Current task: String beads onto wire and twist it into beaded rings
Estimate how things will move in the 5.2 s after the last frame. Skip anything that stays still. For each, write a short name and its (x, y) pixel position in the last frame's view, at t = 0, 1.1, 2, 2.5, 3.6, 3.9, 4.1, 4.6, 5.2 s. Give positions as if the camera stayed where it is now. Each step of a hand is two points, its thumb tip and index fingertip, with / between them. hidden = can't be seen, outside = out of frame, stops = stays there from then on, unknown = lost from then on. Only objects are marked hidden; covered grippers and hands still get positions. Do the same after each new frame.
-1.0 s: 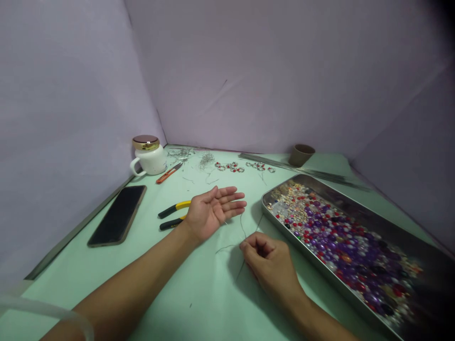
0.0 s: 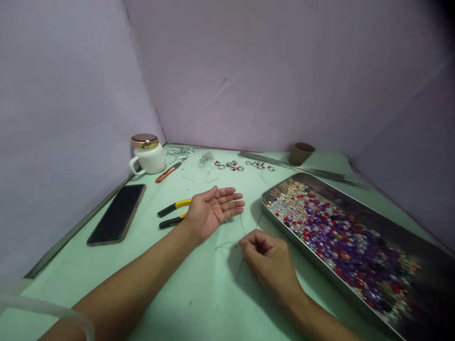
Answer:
thin beading wire: (241, 241) (264, 221) (249, 233) (242, 243) (242, 239) (266, 231) (284, 223) (263, 232) (247, 237)
small gold beads: (213, 209) hidden hidden (218, 207) (221, 206) (231, 213) (238, 217) (233, 210) (228, 202)
left hand: (219, 188)/(234, 191) (276, 296)/(280, 312) (219, 194)/(219, 193) (213, 192)/(225, 190) (212, 187)/(226, 185) (234, 204)/(237, 204) (248, 222)/(256, 220) (253, 231)/(255, 236) (229, 200)/(227, 200)
right hand: (242, 242)/(246, 253) (270, 220)/(265, 226) (253, 232)/(250, 240) (241, 242)/(247, 257) (241, 236)/(245, 252) (272, 232)/(268, 238) (292, 229)/(287, 232) (269, 233)/(263, 240) (247, 236)/(249, 250)

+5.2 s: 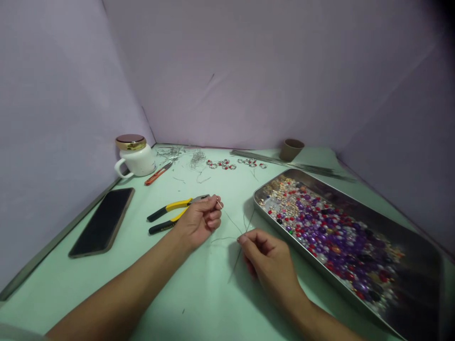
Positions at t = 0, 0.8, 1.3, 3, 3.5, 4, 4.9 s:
thin beading wire: (240, 238) (241, 236) (241, 236) (234, 184) (237, 176) (227, 179) (223, 226)
left hand: (220, 200)/(218, 201) (220, 199)/(218, 201) (220, 199)/(218, 205) (238, 176)/(230, 179) (241, 166)/(234, 171) (231, 169)/(225, 174) (219, 224)/(225, 222)

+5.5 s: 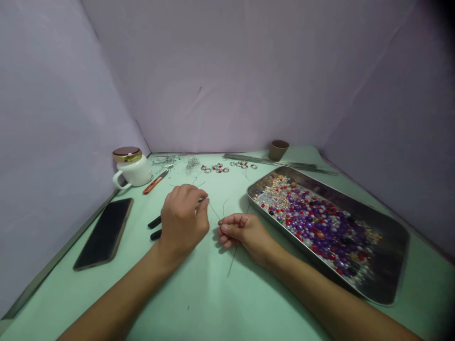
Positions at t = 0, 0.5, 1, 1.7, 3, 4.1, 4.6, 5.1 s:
left hand: (206, 202)/(208, 198) (218, 213)/(216, 219) (222, 217)/(222, 224) (218, 218)/(221, 216) (217, 222)/(217, 223) (226, 222)/(223, 222) (224, 223)/(223, 222) (225, 217)/(222, 224)
right hand: (219, 227)/(222, 226) (217, 233)/(217, 234) (215, 237)/(222, 243) (221, 223)/(222, 227) (219, 223)/(220, 226) (230, 215)/(231, 218) (223, 223)/(226, 218) (220, 225)/(218, 220)

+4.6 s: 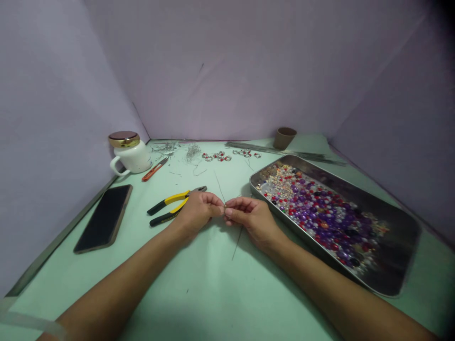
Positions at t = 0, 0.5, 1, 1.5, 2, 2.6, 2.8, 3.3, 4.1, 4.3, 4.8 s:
left hand: (225, 211)/(224, 210) (225, 205)/(223, 212) (226, 206)/(223, 211) (222, 193)/(219, 208) (222, 195)/(219, 208) (226, 202)/(220, 205) (226, 205)/(219, 208) (226, 203)/(218, 207) (222, 210)/(214, 208) (221, 211)/(216, 209) (223, 211)/(218, 213)

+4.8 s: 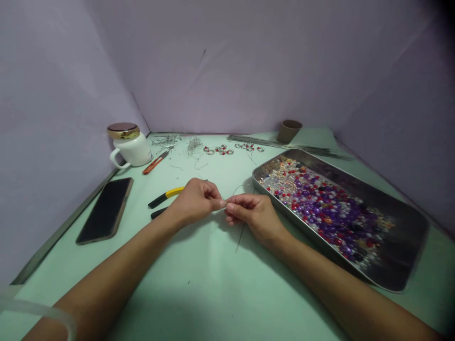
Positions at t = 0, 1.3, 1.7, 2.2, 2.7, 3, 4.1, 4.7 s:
thin beading wire: (225, 203) (223, 222) (223, 213) (227, 203) (230, 200) (231, 197) (226, 206) (223, 201)
left hand: (225, 205)/(220, 207) (210, 223)/(211, 231) (223, 197)/(230, 184) (220, 195)/(219, 204) (219, 193)/(215, 204) (213, 182)/(209, 177) (223, 204)/(226, 207) (221, 198)/(221, 200)
right hand: (225, 205)/(225, 206) (222, 239)/(227, 245) (221, 215)/(226, 219) (225, 206)/(228, 209) (231, 203)/(231, 203) (230, 199)/(233, 200) (227, 206)/(229, 208) (228, 203)/(223, 207)

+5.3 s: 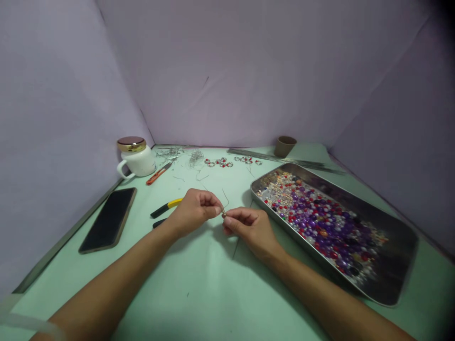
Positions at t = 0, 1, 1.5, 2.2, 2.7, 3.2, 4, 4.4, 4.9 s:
thin beading wire: (223, 214) (226, 214) (229, 221) (230, 222) (225, 215) (225, 212) (226, 211) (228, 217) (229, 221)
left hand: (221, 211)/(222, 212) (224, 217)/(225, 219) (227, 220)/(231, 223) (225, 220)/(229, 222) (224, 214)/(223, 217) (225, 213)/(224, 211) (221, 209)/(224, 213) (223, 212)/(225, 215) (224, 215)/(224, 219)
right hand: (223, 219)/(224, 219) (227, 213)/(229, 213) (230, 215)/(232, 220) (229, 212)/(233, 218) (223, 217)/(222, 214) (225, 215)/(224, 216) (226, 214)/(226, 212) (227, 213)/(225, 215) (228, 213)/(226, 219)

